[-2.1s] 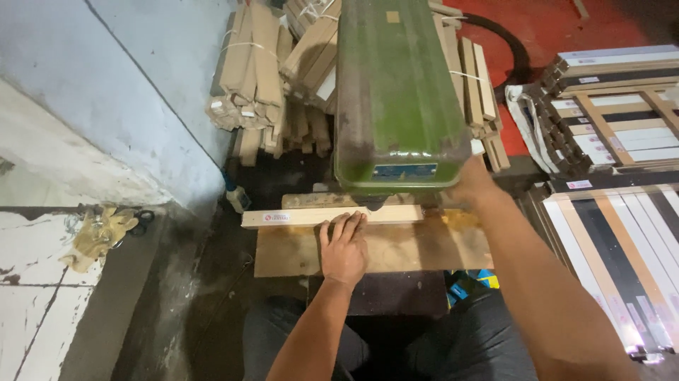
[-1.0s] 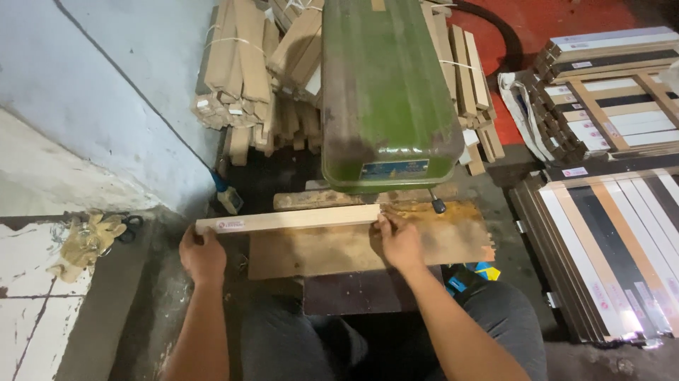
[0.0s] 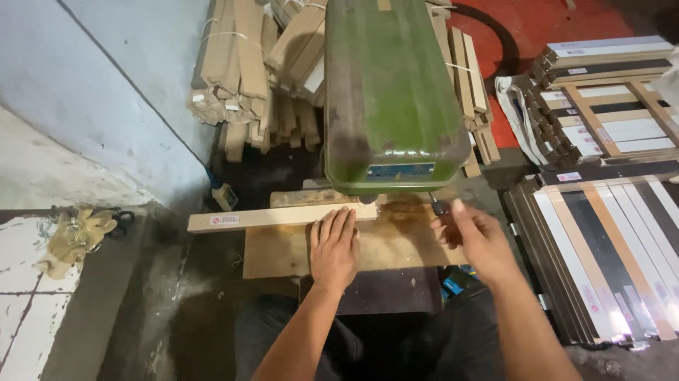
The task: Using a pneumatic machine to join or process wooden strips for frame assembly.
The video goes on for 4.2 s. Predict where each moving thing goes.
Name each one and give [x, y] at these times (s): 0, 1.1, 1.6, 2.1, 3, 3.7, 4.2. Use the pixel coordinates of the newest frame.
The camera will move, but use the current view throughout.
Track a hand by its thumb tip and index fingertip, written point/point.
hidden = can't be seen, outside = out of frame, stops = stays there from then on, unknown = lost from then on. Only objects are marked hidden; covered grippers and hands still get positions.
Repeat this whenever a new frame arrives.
light wooden strip bundle with label: [283, 217] [285, 217] [285, 217] [285, 216] [287, 217] [285, 216] [306, 222]
machine feed lever with black knob: [438, 205] [432, 208] [455, 189] [456, 190] [449, 197] [434, 205] [434, 205]
left hand: [356, 236]/[353, 212] [354, 239]/[353, 212] [355, 238]/[355, 211] [355, 239]/[356, 211] [355, 237]/[356, 213] [287, 218]/[281, 205] [230, 229]/[205, 232]
right hand: [459, 202]/[438, 224] [463, 117]/[460, 104] [459, 203]/[454, 193] [457, 201]/[455, 191] [453, 103]/[442, 104] [413, 223]/[410, 229] [393, 225]/[391, 223]

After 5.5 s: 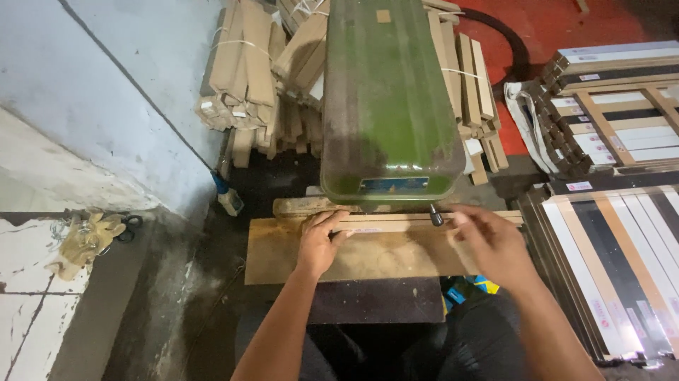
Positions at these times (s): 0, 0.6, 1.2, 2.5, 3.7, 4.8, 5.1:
light wooden strip bundle with label: [424, 221] [424, 220] [425, 222] [426, 215] [387, 239] [308, 226] [308, 224]
machine feed lever with black knob: [435, 217] [449, 213] [438, 216] [449, 209] [438, 216] stops
left hand: [347, 229]/[346, 210] [343, 231]/[347, 211] [344, 233]/[345, 211] [340, 224]/[338, 218] [303, 247]/[296, 228] [362, 233]/[352, 215] [360, 229]/[353, 215]
right hand: [456, 217]/[452, 213] [416, 188]/[415, 195] [437, 238]/[434, 227] [419, 189]/[420, 187] [478, 251]/[469, 234] [384, 233]/[395, 213] [415, 229]/[416, 222]

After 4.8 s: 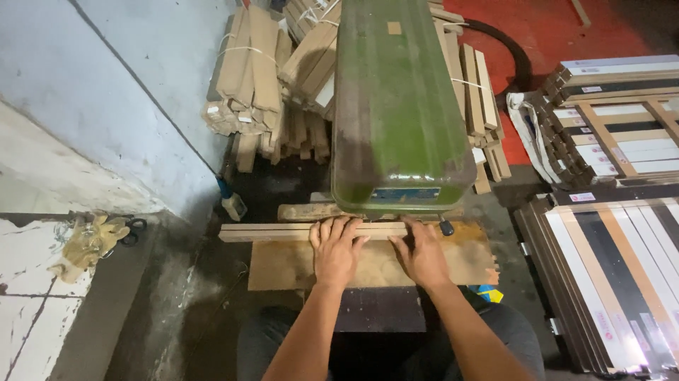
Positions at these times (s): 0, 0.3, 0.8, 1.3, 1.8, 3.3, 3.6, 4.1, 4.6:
light wooden strip bundle with label: [314, 231] [314, 229] [314, 230] [314, 229] [314, 226] [308, 227] [310, 259] [479, 372] outside
left hand: [367, 239]/[358, 221] [366, 235]/[359, 220] [367, 236]/[359, 222] [365, 235]/[360, 219] [366, 231]/[362, 215] [322, 232]/[325, 213] [329, 267]/[346, 242] outside outside
right hand: [390, 239]/[401, 220] [421, 236]/[422, 229] [437, 209]/[438, 227] [433, 217]/[439, 237] [446, 225]/[438, 237] [482, 308]/[468, 300] [511, 357]/[495, 339] outside outside

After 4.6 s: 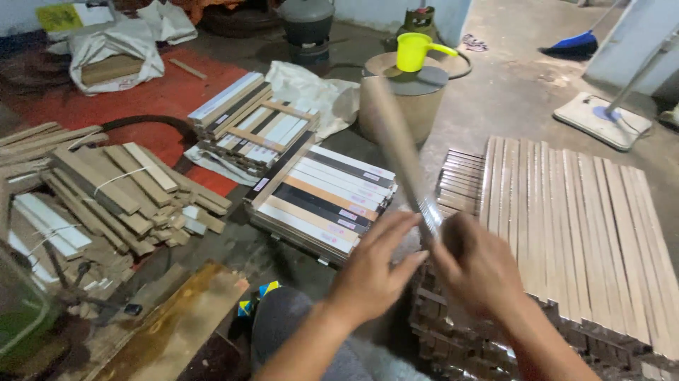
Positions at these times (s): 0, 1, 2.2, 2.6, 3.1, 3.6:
light wooden strip bundle with label: [408, 169] [473, 201] hidden hidden hidden hidden
dark brown strip bundle with label: [281, 167] [281, 167] [281, 167] [281, 167] [281, 166] [292, 186]
left hand: [424, 252]/[420, 217] [452, 270]/[468, 258] [248, 243]/[243, 232] [242, 233]/[231, 220] [241, 235]/[234, 225] [279, 235]/[275, 235]
right hand: [427, 239]/[446, 244] [453, 209]/[473, 215] [269, 222]/[275, 228] [240, 193]/[259, 207] [251, 199]/[259, 213] [282, 228]/[291, 240]

